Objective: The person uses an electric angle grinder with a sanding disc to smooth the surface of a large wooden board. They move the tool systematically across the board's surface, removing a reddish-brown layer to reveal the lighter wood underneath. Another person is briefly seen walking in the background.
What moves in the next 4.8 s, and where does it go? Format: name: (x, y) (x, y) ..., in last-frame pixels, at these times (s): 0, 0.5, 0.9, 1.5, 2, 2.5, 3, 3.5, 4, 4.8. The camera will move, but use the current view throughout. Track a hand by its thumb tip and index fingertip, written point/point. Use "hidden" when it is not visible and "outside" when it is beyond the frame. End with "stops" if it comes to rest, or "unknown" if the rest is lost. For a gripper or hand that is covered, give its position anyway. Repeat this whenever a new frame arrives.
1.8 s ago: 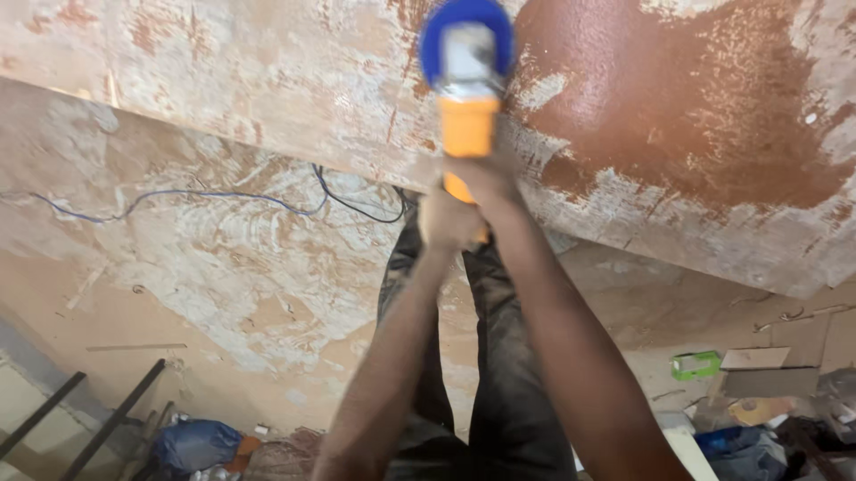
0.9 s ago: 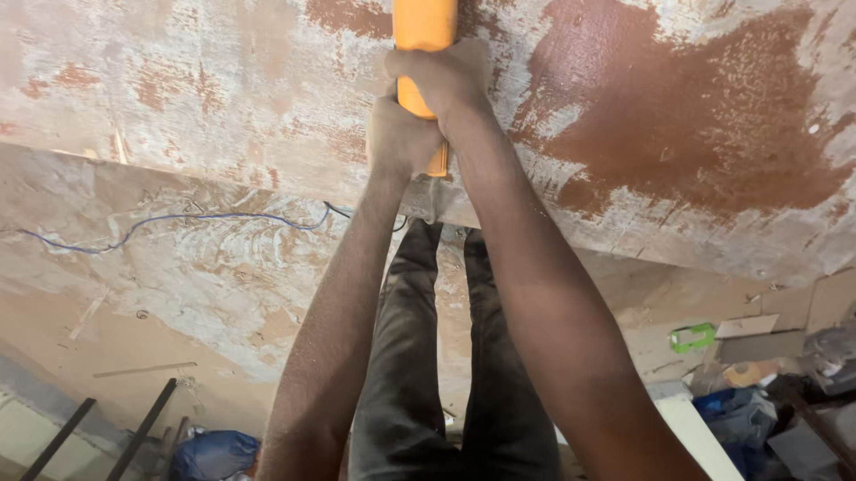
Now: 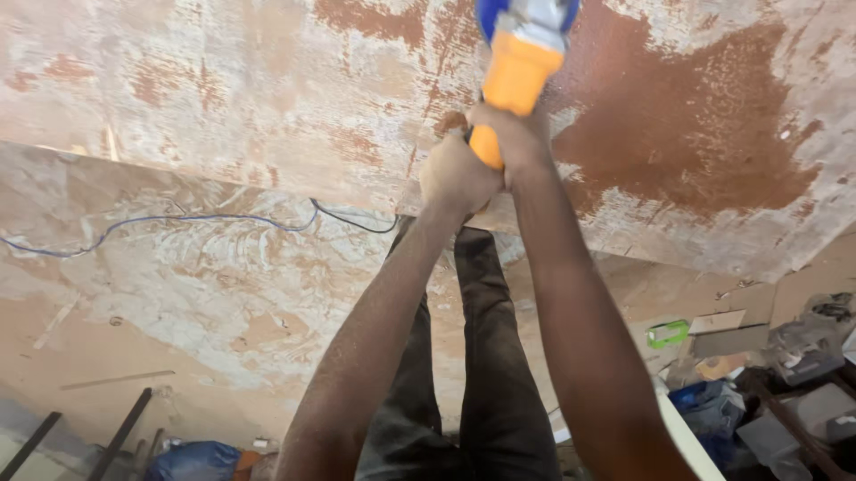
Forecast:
orange angle grinder with blue disc: (522, 63) (381, 63) (503, 136) (457, 126) (384, 86) (627, 145) (574, 91) (572, 94) (625, 94) (505, 180)
left hand: (502, 172)/(471, 152) (436, 161)/(412, 159) (495, 226)/(463, 198) (462, 215)/(431, 197) (435, 178)/(422, 174) (610, 236)/(589, 224) (585, 195)/(566, 178) (573, 221)/(566, 201) (607, 189)/(573, 173) (532, 243)/(513, 231)
right hand: (475, 115)/(484, 96) (370, 125)/(385, 110) (461, 182)/(470, 165) (427, 172)/(436, 155) (380, 154)/(403, 136) (582, 186)/(584, 179) (554, 149)/(562, 140) (543, 144)/(556, 139) (576, 135)/(581, 123) (492, 222)/(498, 202)

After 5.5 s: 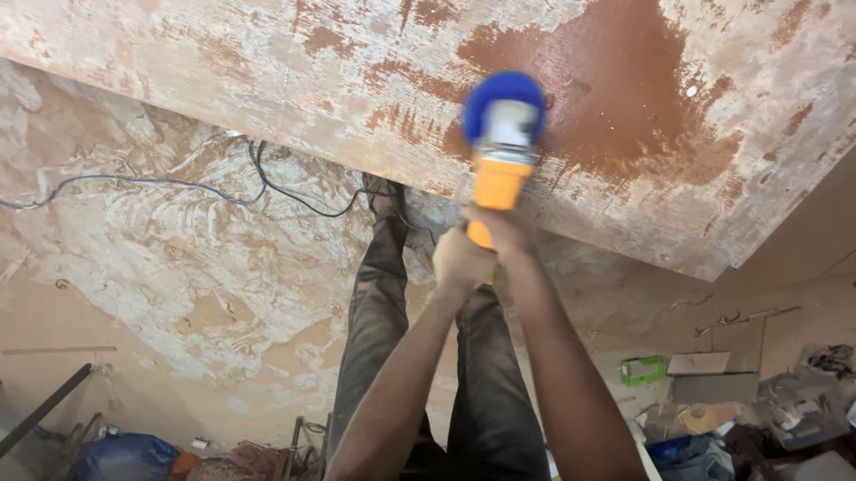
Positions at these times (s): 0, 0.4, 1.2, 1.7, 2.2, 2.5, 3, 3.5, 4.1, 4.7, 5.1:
orange angle grinder with blue disc: (502, 171) (425, 175) (492, 184) (488, 222) (487, 195) (454, 160) (620, 235) (519, 183) (655, 193) (655, 231) (668, 195)
left hand: (496, 249)/(478, 233) (460, 247)/(445, 247) (512, 259)/(485, 255) (495, 283)/(474, 275) (486, 271)/(462, 260) (473, 244)/(453, 237) (592, 307)/(568, 289) (537, 261)/(519, 249) (634, 273)/(604, 252) (642, 304)/(616, 281) (647, 267)/(627, 249)
right hand: (468, 207)/(477, 196) (412, 221)/(432, 191) (470, 222)/(477, 208) (463, 254)/(473, 242) (458, 231)/(466, 220) (430, 205)/(445, 192) (576, 259)/(582, 250) (506, 228)/(517, 210) (612, 223)/(616, 212) (617, 259)/(624, 245) (626, 226)/(631, 215)

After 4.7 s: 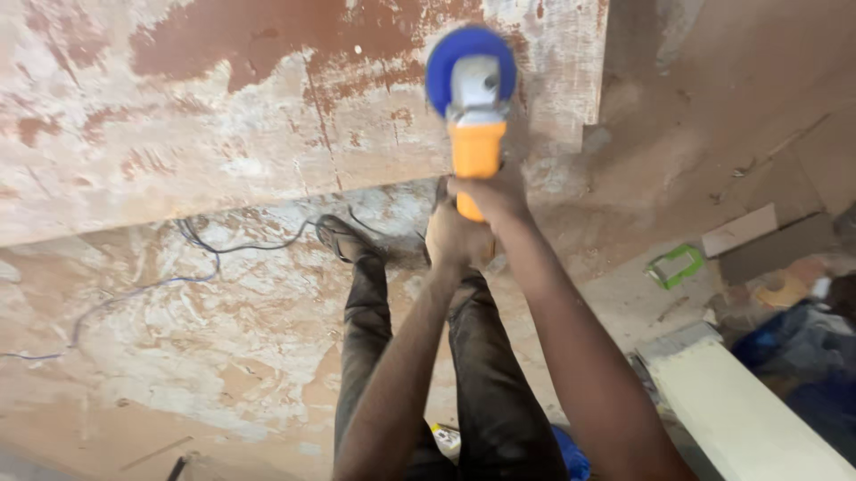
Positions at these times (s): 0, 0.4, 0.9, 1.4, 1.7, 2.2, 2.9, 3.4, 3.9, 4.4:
orange angle grinder with blue disc: (476, 134) (457, 90) (491, 61) (495, 40) (409, 44) (367, 66) (311, 35) (308, 33) (331, 45) (285, 46)
left hand: (499, 217)/(473, 204) (475, 177)/(456, 167) (508, 160)/(486, 156) (496, 135)/(473, 131) (439, 143)/(421, 139) (419, 152)/(395, 151) (357, 104)/(322, 101) (342, 76)/(307, 66) (351, 55)/(323, 62) (326, 71)/(310, 84)
right hand: (448, 183)/(460, 164) (430, 145)/(444, 131) (461, 113)/(478, 94) (456, 84)/(471, 69) (388, 98)/(410, 84) (351, 119)/(381, 99) (288, 73)/(315, 56) (285, 36)/(312, 2) (299, 13)/outside (254, 43)/(295, 13)

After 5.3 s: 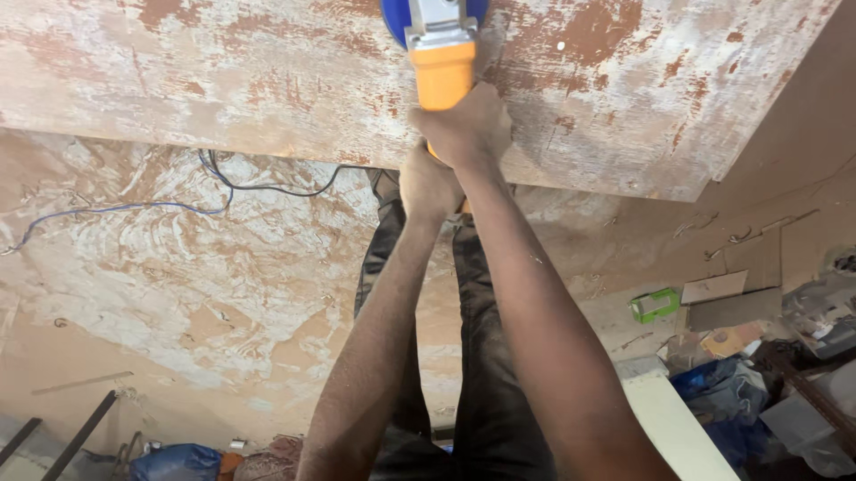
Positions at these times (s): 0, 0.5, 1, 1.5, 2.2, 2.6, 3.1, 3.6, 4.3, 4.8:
orange angle grinder with blue disc: (443, 63) (372, 62) outside (442, 75) (618, 95) (517, 117) (625, 98) (483, 138) (657, 267) outside
left hand: (481, 154)/(450, 152) (429, 148)/(414, 162) (483, 89)/(447, 58) (496, 17)/outside (587, 181)/(558, 153) (528, 198)/(519, 193) (611, 185)/(587, 178) (522, 192)/(527, 186) (642, 363)/(601, 324) outside
right hand: (416, 115)/(455, 103) (360, 117)/(395, 95) outside outside (565, 123)/(580, 120) (493, 152)/(523, 142) (583, 138)/(607, 133) (483, 180)/(503, 165) (618, 263)/(621, 255) outside/(781, 475)

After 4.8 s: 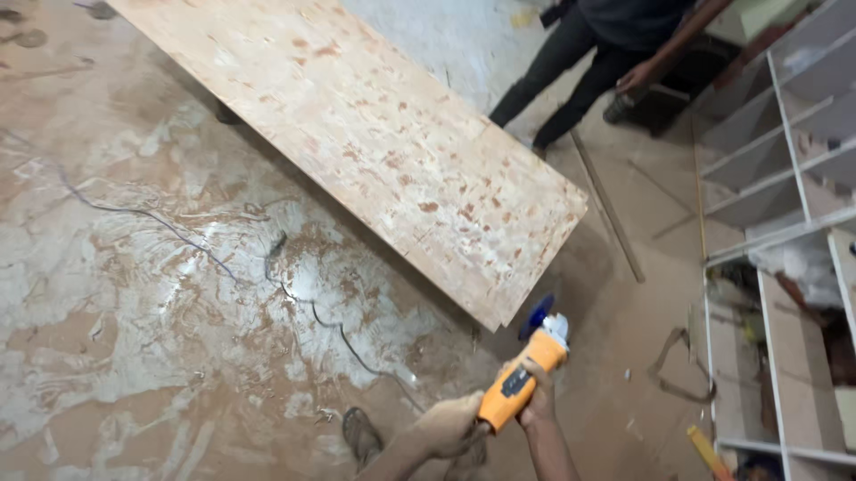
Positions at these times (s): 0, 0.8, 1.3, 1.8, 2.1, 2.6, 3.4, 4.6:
orange angle grinder with blue disc: (539, 354) (583, 405) (557, 405) (537, 386) (533, 380) (525, 369) (523, 365) (549, 387)
left hand: (488, 425)/(479, 406) (594, 470)/(567, 448) (578, 438)/(569, 426) (582, 421)/(564, 407) (576, 411)/(558, 392) (565, 398)/(552, 384) (563, 398)/(552, 382) (570, 407)/(568, 400)
right hand: (525, 360)/(515, 359) (565, 425)/(570, 420) (562, 437)/(558, 433) (547, 407)/(547, 397) (542, 401)/(546, 390) (534, 390)/(539, 379) (532, 390)/(537, 378) (560, 407)/(556, 397)

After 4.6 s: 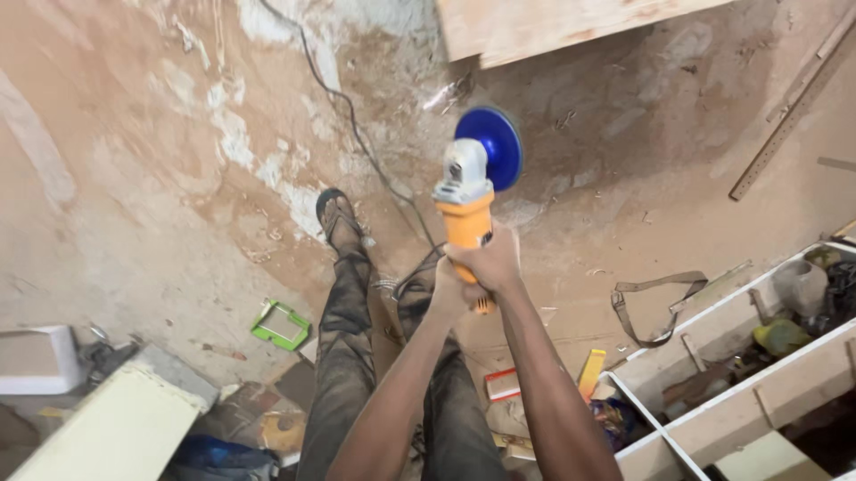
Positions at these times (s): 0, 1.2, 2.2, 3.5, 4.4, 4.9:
orange angle grinder with blue disc: (465, 211) outside (850, 54) outside outside outside
left hand: (473, 256)/(481, 246) (848, 208)/(794, 189) outside/(824, 132) outside outside outside
right hand: (448, 246)/(458, 230) (825, 152)/(814, 151) (835, 89)/(813, 92) outside/(838, 113) outside outside

